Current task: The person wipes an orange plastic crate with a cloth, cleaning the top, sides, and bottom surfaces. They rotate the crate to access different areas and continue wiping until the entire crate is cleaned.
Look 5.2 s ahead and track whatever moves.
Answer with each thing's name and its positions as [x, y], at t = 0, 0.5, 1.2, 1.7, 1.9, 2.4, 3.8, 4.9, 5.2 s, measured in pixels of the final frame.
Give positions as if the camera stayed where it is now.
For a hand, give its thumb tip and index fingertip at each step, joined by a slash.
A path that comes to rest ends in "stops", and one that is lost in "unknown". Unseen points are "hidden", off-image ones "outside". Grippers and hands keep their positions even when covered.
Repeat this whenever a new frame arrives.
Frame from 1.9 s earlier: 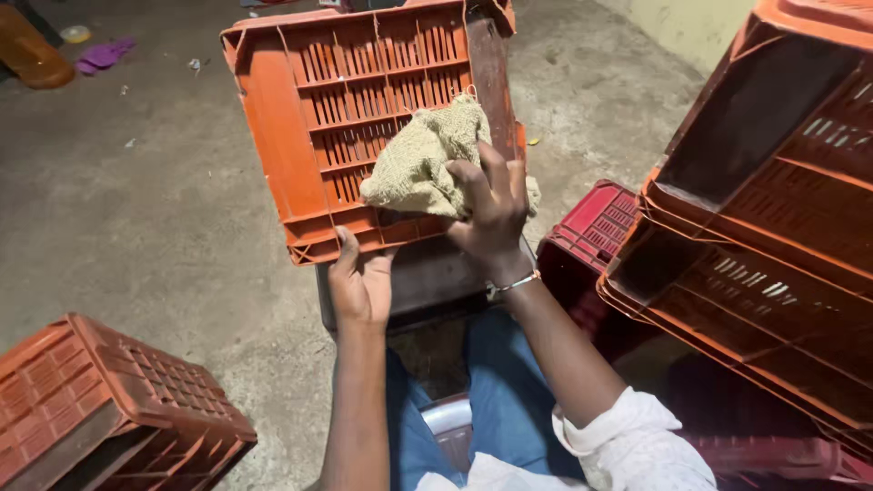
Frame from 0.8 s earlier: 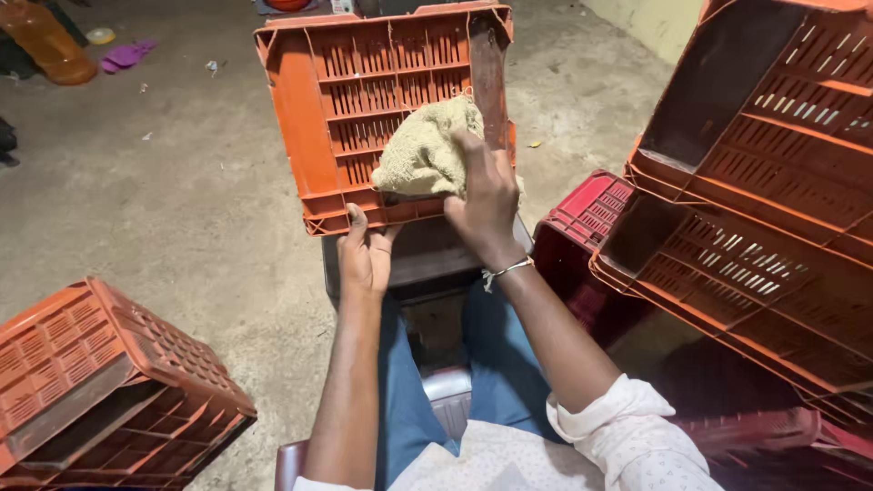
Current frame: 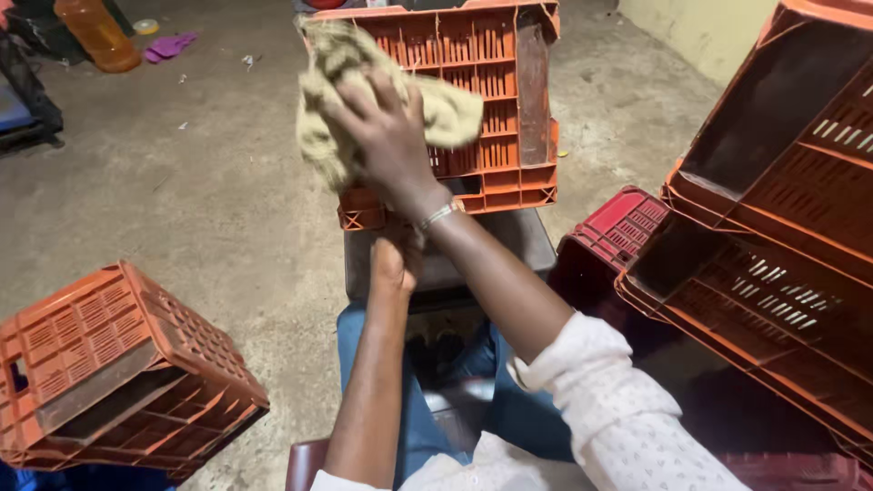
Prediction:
orange plastic crate: [436, 115] [437, 101] [440, 88] [439, 89] [439, 95] [438, 88] [431, 89] stops
beige cleaning cloth: [362, 102] [384, 122] [381, 130] [366, 55] [369, 95] [369, 40] [398, 167] [455, 147] [518, 82]
left hand: [397, 207]/[406, 194] [402, 197]/[407, 183] [397, 197]/[408, 181] [400, 186]/[409, 168] [400, 190]/[409, 176] [396, 185]/[407, 168] [325, 202]/[363, 170] [326, 198]/[362, 162] [326, 199]/[361, 162]
right hand: [342, 132]/[326, 103] [372, 153]/[355, 126] [373, 162]/[361, 143] [360, 44]/outside [335, 138]/[347, 81] [348, 40]/[340, 10] [370, 208]/[356, 185] [443, 176]/[439, 165] [535, 76]/[525, 59]

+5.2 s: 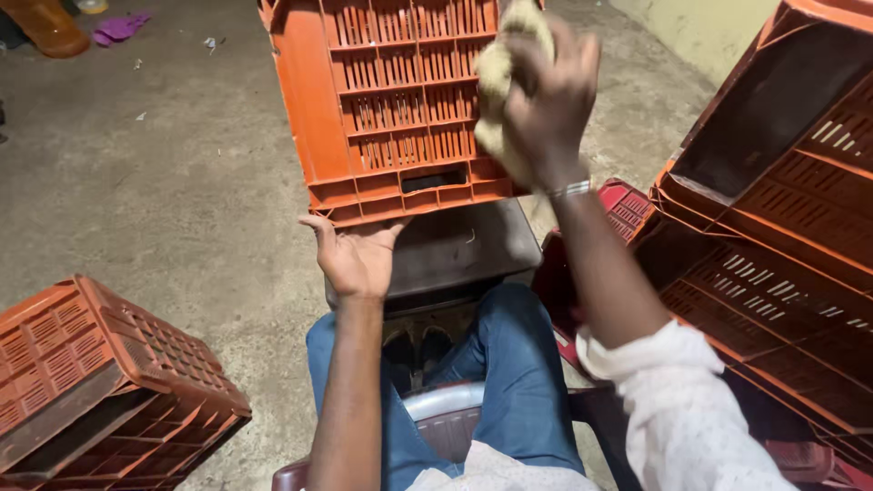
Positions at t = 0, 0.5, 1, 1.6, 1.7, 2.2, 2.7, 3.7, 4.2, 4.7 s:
orange plastic crate: [411, 90] [407, 91] [415, 97] [408, 95] [413, 96] [420, 98] [420, 108] [431, 103] [424, 92] [423, 97]
beige cleaning cloth: [507, 82] [504, 103] [494, 53] [505, 125] [526, 67] [375, 132] [451, 23] [476, 41] [346, 159] [358, 62]
left hand: [298, 216]/[336, 171] [293, 219]/[333, 170] [298, 218]/[338, 173] [297, 217]/[339, 173] [298, 218]/[339, 174] [305, 220]/[351, 177] [301, 223]/[342, 177] [314, 219]/[359, 175] [321, 220]/[354, 179] [312, 217]/[363, 172]
right hand: [526, 75]/[515, 56] [518, 102]/[532, 88] [515, 31]/[526, 4] [521, 161]/[535, 91] [541, 120]/[569, 67] [373, 158]/[355, 139] [476, 47]/[462, 9] [498, 62]/[487, 36] [347, 228]/[351, 213] [349, 123]/[354, 70]

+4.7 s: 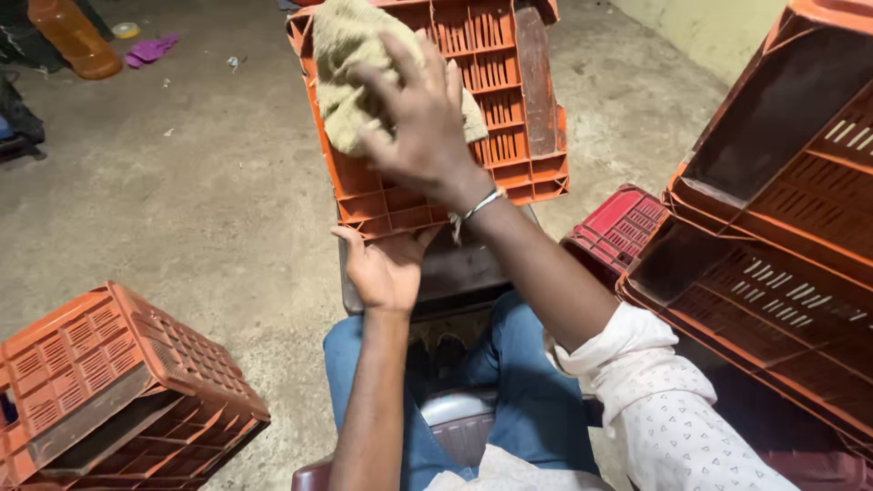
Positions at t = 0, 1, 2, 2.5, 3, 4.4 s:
beige cleaning cloth: [371, 75] [380, 38] [505, 130] [402, 177] [521, 125] [459, 91]
right hand: [363, 133]/[367, 82] [380, 74]/[381, 34] [501, 174]/[511, 141] [382, 226]/[375, 202] [505, 169]/[510, 130] [422, 114]/[395, 89]

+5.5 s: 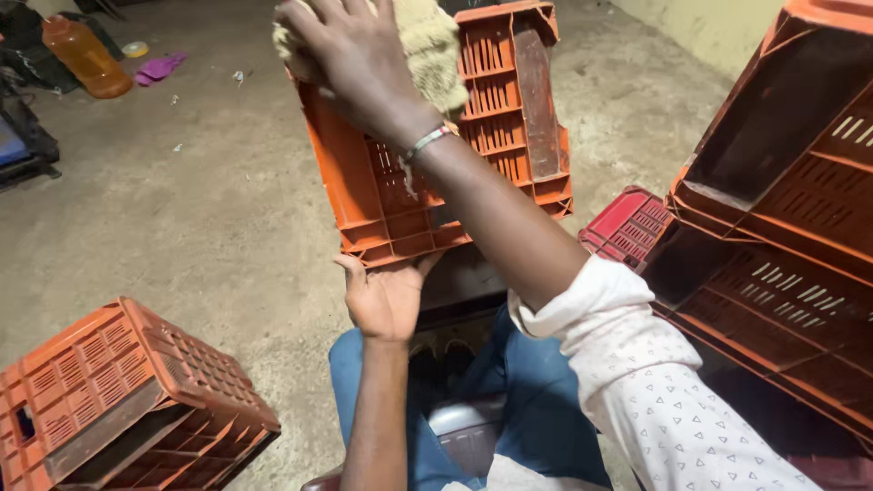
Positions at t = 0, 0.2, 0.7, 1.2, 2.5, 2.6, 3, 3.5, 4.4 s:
beige cleaning cloth: [389, 48] [400, 40] [461, 80] [365, 52] [378, 278] [390, 214] [391, 76] [384, 135] [441, 156]
left hand: [329, 254]/[372, 203] [330, 254]/[368, 204] [334, 253]/[374, 203] [328, 260]/[369, 210] [336, 256]/[368, 231] [330, 260]/[364, 223] [329, 254]/[373, 207] [325, 253]/[377, 210] [328, 262]/[368, 214]
right hand: [305, 62]/[293, 22] [362, 37]/[351, 24] [481, 23]/[489, 25] [325, 78]/[313, 38] [348, 235]/[334, 215] [385, 177]/[381, 151] [395, 91]/[380, 35] [354, 195]/[330, 142] [416, 206]/[405, 147]

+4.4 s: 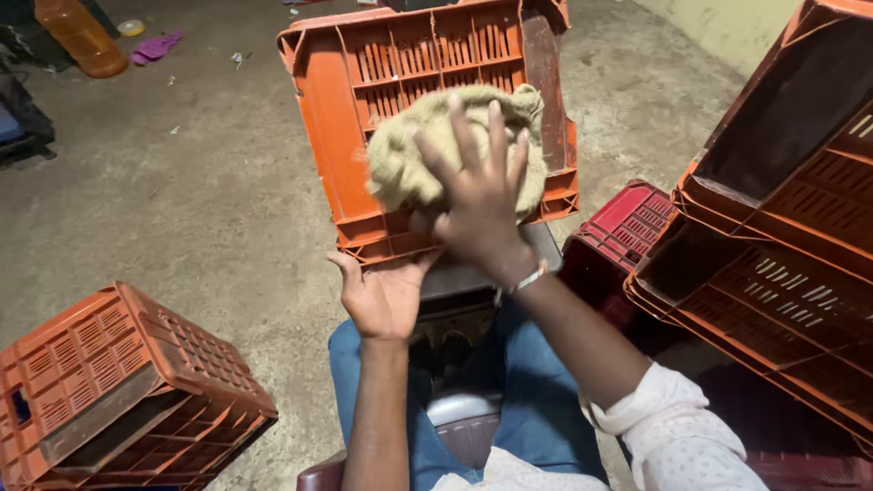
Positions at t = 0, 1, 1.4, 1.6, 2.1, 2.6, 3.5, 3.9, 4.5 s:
beige cleaning cloth: [447, 147] [425, 225] [463, 31] [431, 168] [431, 46] [422, 191] [371, 182] [380, 203] [394, 234]
right hand: [421, 198]/[411, 137] [447, 241]/[418, 209] [507, 85]/[488, 8] [422, 209]/[403, 173] [450, 35]/[444, 7] [431, 200]/[415, 170] [344, 230]/[332, 209] unknown

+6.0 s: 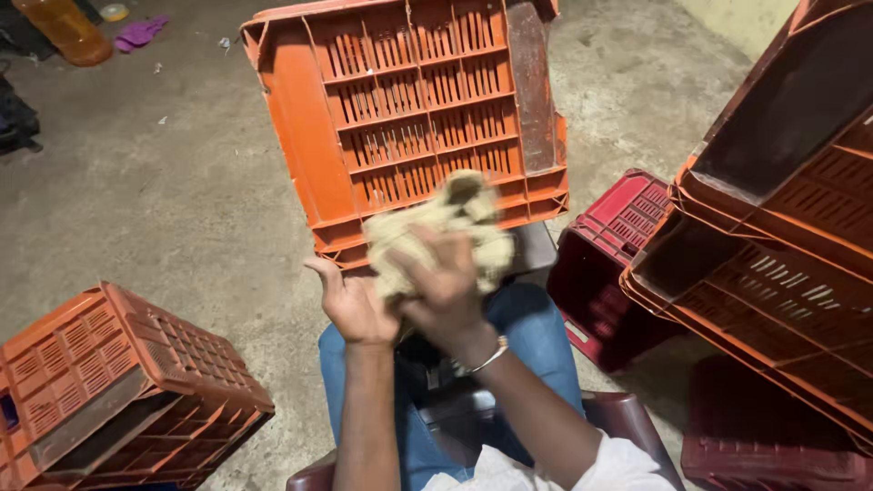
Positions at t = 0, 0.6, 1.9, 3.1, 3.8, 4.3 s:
beige cleaning cloth: [439, 235] [513, 98] [550, 125] [463, 210] [502, 194] [395, 213]
left hand: [304, 260]/[346, 213] [299, 268]/[333, 214] [295, 259]/[333, 204] [317, 270]/[352, 231] [300, 258]/[335, 204] [299, 259]/[342, 212]
right hand: [406, 285]/[399, 246] [550, 103]/[542, 70] [585, 152]/[581, 104] [486, 245]/[505, 199] [495, 226]/[515, 186] [395, 246]/[403, 198]

